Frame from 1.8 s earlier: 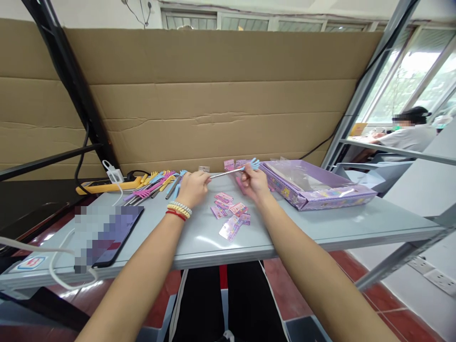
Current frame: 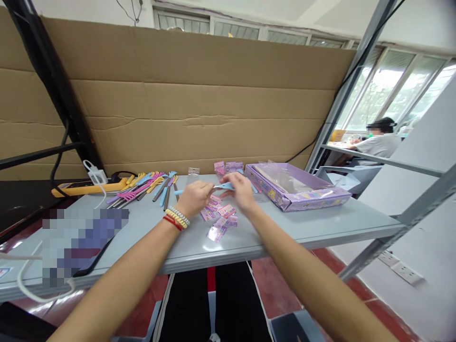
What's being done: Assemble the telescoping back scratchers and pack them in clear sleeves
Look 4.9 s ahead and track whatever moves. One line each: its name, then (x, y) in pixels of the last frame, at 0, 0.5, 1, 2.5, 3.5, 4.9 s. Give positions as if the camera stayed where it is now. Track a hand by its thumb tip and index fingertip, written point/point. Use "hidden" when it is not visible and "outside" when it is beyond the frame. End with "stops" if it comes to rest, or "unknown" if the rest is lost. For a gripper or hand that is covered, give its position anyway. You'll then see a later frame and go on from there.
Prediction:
blue telescoping back scratcher: (219, 187) (220, 176) (239, 172) (234, 165) (220, 154) (208, 189)
left hand: (211, 188)/(212, 190) (197, 181)/(200, 182) (167, 175)/(171, 175) (206, 190)/(200, 199) (218, 187)/(215, 190) (188, 167)/(202, 163)
right hand: (232, 171)/(230, 174) (251, 170)/(251, 175) (321, 169)/(323, 172) (263, 137)/(274, 132) (209, 157)/(209, 161) (202, 192)/(204, 186)

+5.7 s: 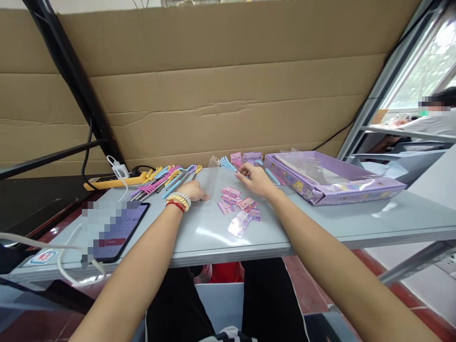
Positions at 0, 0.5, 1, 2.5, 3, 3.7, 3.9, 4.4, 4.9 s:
blue telescoping back scratcher: (239, 174) (230, 179) (236, 175) stops
clear plastic sleeve: (209, 178) (163, 118) (160, 154) (180, 144) (186, 139) (160, 138) (165, 137) (163, 134) (148, 137)
left hand: (210, 199)/(199, 194) (201, 162)/(194, 163) (205, 160)/(205, 162) (221, 160)/(220, 168) (223, 164)/(220, 170) (213, 155)/(210, 161) (218, 158)/(216, 163) (220, 159)/(217, 162) (205, 156)/(209, 161)
right hand: (237, 175)/(238, 175) (228, 181)/(227, 184) (233, 176)/(232, 180) (228, 178)/(229, 171) (226, 179)/(227, 175) (228, 174)/(231, 176) (228, 176)/(231, 181) (228, 175)/(232, 166) (230, 177)/(232, 168)

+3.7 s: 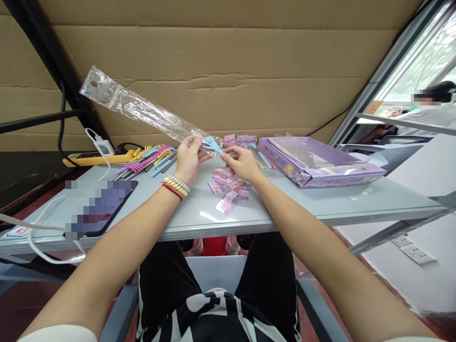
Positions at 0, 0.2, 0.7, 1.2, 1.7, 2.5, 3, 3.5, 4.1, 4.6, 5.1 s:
blue telescoping back scratcher: (227, 156) (227, 158) (228, 158) (227, 157) (228, 158) (208, 147) (195, 142) (207, 134) (210, 137) (217, 146) (227, 131)
clear plastic sleeve: (145, 110) (150, 109) (148, 105) (130, 107) (154, 111) (155, 115) (161, 123) (203, 120) (206, 128) (215, 141) (229, 118)
left hand: (203, 133)/(201, 140) (209, 136)/(206, 142) (211, 137)/(208, 141) (195, 134)/(199, 140) (207, 140)/(206, 145) (203, 134)/(202, 140) (194, 132)/(193, 140) (226, 156)/(223, 161) (228, 159)/(222, 167) (228, 163)/(224, 170) (227, 169)/(223, 171)
right hand: (219, 154)/(222, 158) (219, 156)/(222, 163) (219, 155)/(223, 148) (221, 158)/(223, 150) (222, 158)/(222, 149) (220, 155)/(221, 152) (223, 163)/(220, 154) (216, 169)/(223, 147) (217, 165)/(222, 145) (217, 170)/(219, 156) (225, 149)/(235, 140)

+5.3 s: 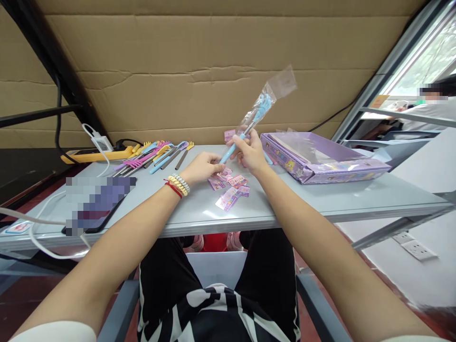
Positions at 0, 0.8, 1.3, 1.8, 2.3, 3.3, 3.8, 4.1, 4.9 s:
clear plastic sleeve: (256, 115) (259, 119) (257, 120) (257, 119) (259, 119) (256, 122) (256, 123) (256, 123) (253, 125)
left hand: (228, 168)/(225, 170) (224, 158)/(219, 157) (223, 161)/(220, 160) (223, 162)/(220, 161) (223, 161)/(218, 156) (223, 164)/(220, 160) (219, 164)/(220, 159) (219, 163)/(221, 161) (212, 164)/(219, 162)
right hand: (233, 135)/(239, 129) (240, 132)/(242, 137) (238, 133)/(241, 138) (238, 132)/(240, 137) (237, 132)/(241, 138) (236, 134)/(240, 138) (235, 133)/(240, 139) (235, 132)/(240, 139) (229, 135)/(236, 143)

